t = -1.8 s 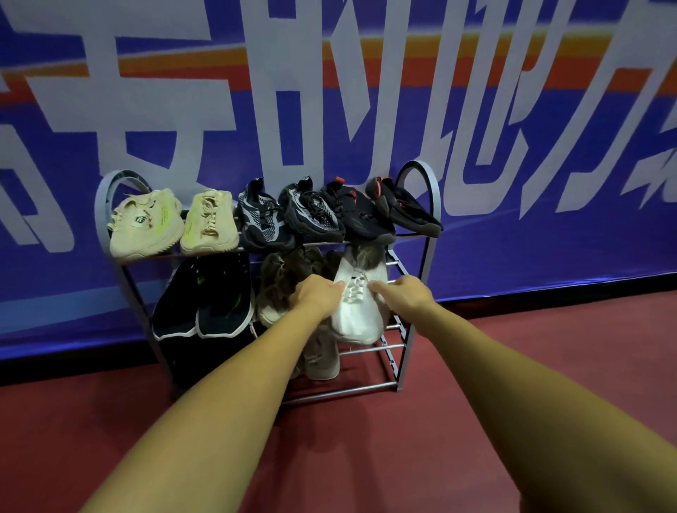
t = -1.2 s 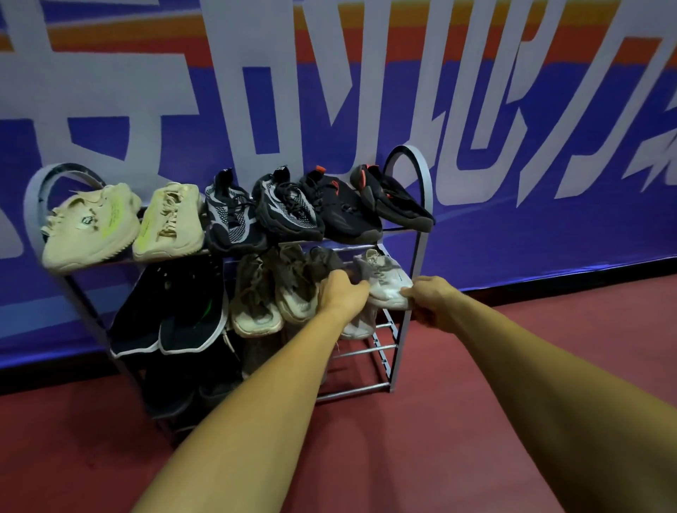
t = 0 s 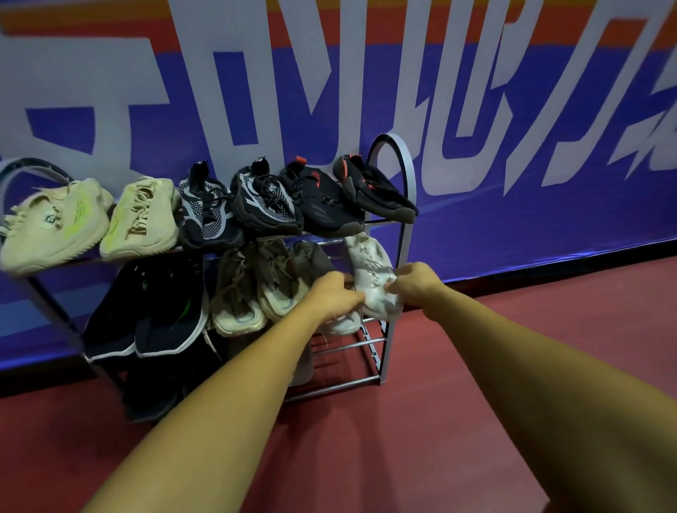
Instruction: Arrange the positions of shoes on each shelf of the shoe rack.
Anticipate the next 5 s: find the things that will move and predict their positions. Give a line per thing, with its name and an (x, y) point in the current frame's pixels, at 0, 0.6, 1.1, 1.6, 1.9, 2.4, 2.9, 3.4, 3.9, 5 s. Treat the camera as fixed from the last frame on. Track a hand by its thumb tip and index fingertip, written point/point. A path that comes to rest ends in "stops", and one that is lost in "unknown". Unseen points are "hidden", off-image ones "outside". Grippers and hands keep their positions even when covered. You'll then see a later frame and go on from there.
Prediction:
black shoe with orange arrows: (199, 370) (199, 370) (199, 370) (205, 377) (200, 383) (202, 383) (222, 393) (212, 390) (209, 417) (210, 435)
left hand: (362, 295)/(363, 291) (229, 361)/(242, 353) (160, 411)/(167, 384) (185, 401)/(196, 370) (176, 406)/(190, 370) (182, 420)/(199, 361) (197, 410)/(219, 357) (205, 394)/(205, 353) (196, 399)/(196, 383) (190, 396)/(188, 409)
right hand: (385, 289)/(390, 285) (254, 328)/(256, 325) (201, 398)/(213, 380) (203, 427)/(204, 374) (198, 402)/(200, 386) (209, 407)/(210, 379) (219, 382)/(232, 375) (224, 355)/(205, 359) (205, 367)/(228, 339) (213, 426)/(220, 415)

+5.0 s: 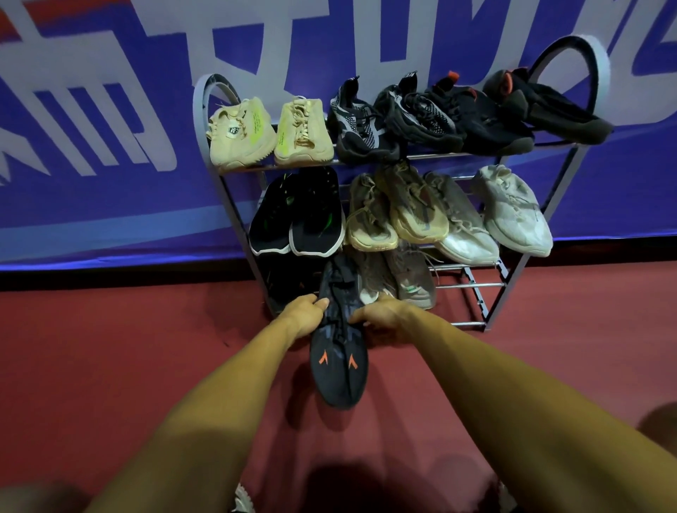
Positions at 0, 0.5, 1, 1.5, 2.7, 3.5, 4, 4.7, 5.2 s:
black shoe with orange arrows: (340, 333) (337, 298) (334, 288) (331, 286) (330, 286) (329, 280) (338, 283) stops
white sneaker with green stripes: (413, 278) (413, 278) (413, 278) (411, 270) (434, 275) stops
white knit sneaker: (374, 277) (374, 277) (374, 277) (374, 277) (372, 277) (382, 273) (390, 274) (378, 275) (376, 272)
left hand: (326, 298)/(321, 310) (323, 297)/(323, 289) (325, 295)/(320, 287) (320, 297)/(315, 293) (331, 302)/(320, 288) (320, 299)/(321, 287) (341, 306)/(322, 289) (340, 307)/(326, 291) (413, 311)/(405, 290)
right hand: (348, 324)/(351, 319) (352, 293)/(354, 286) (353, 291)/(353, 279) (389, 281)/(384, 297) (374, 300)/(376, 304) (382, 295)/(386, 293) (389, 299)/(393, 297) (370, 303)/(374, 308) (449, 326)/(459, 312)

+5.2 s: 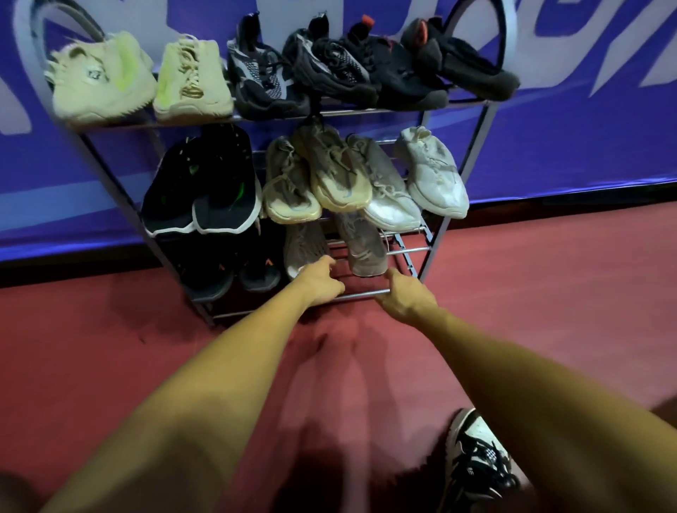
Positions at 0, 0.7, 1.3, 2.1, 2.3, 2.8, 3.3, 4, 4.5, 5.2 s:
white sneaker with green stripes: (363, 244) (355, 246) (357, 262) (356, 246) (357, 243) (339, 266) (337, 307) (338, 285) (348, 251) (354, 246)
left hand: (341, 284)/(334, 262) (333, 273)/(340, 244) (343, 286)/(351, 248) (335, 258)/(345, 246) (327, 248)/(333, 245) (313, 263)/(317, 258) (324, 301)/(328, 296) (319, 281)/(312, 292) (332, 271)/(323, 259) (350, 268)/(345, 259)
right hand: (378, 295)/(388, 280) (351, 273)/(353, 258) (363, 262)/(366, 263) (365, 252)/(381, 241) (375, 242)/(387, 238) (370, 242)/(371, 244) (378, 243)/(372, 269) (352, 322)/(359, 327) (362, 274)/(358, 276) (376, 265)/(372, 254)

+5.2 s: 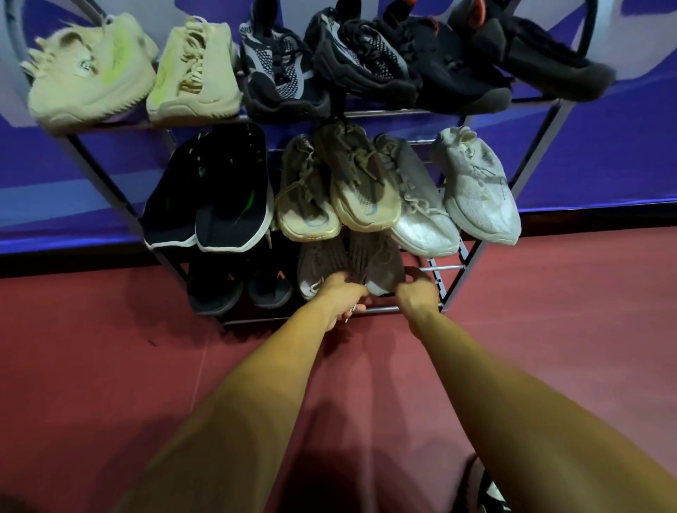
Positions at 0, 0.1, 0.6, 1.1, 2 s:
white sneaker with green stripes: (377, 262) (376, 262) (381, 264) (382, 275) (382, 275)
white lace-up sneaker: (418, 198) (418, 198) (418, 198) (418, 195) (411, 183)
left hand: (370, 289)/(365, 277) (375, 288)/(368, 277) (369, 275)/(364, 270) (373, 210)/(381, 219) (381, 219)/(384, 230)
right hand: (400, 285)/(396, 271) (394, 284)/(393, 272) (409, 255)/(408, 248) (424, 229)/(410, 227) (404, 226)/(390, 233)

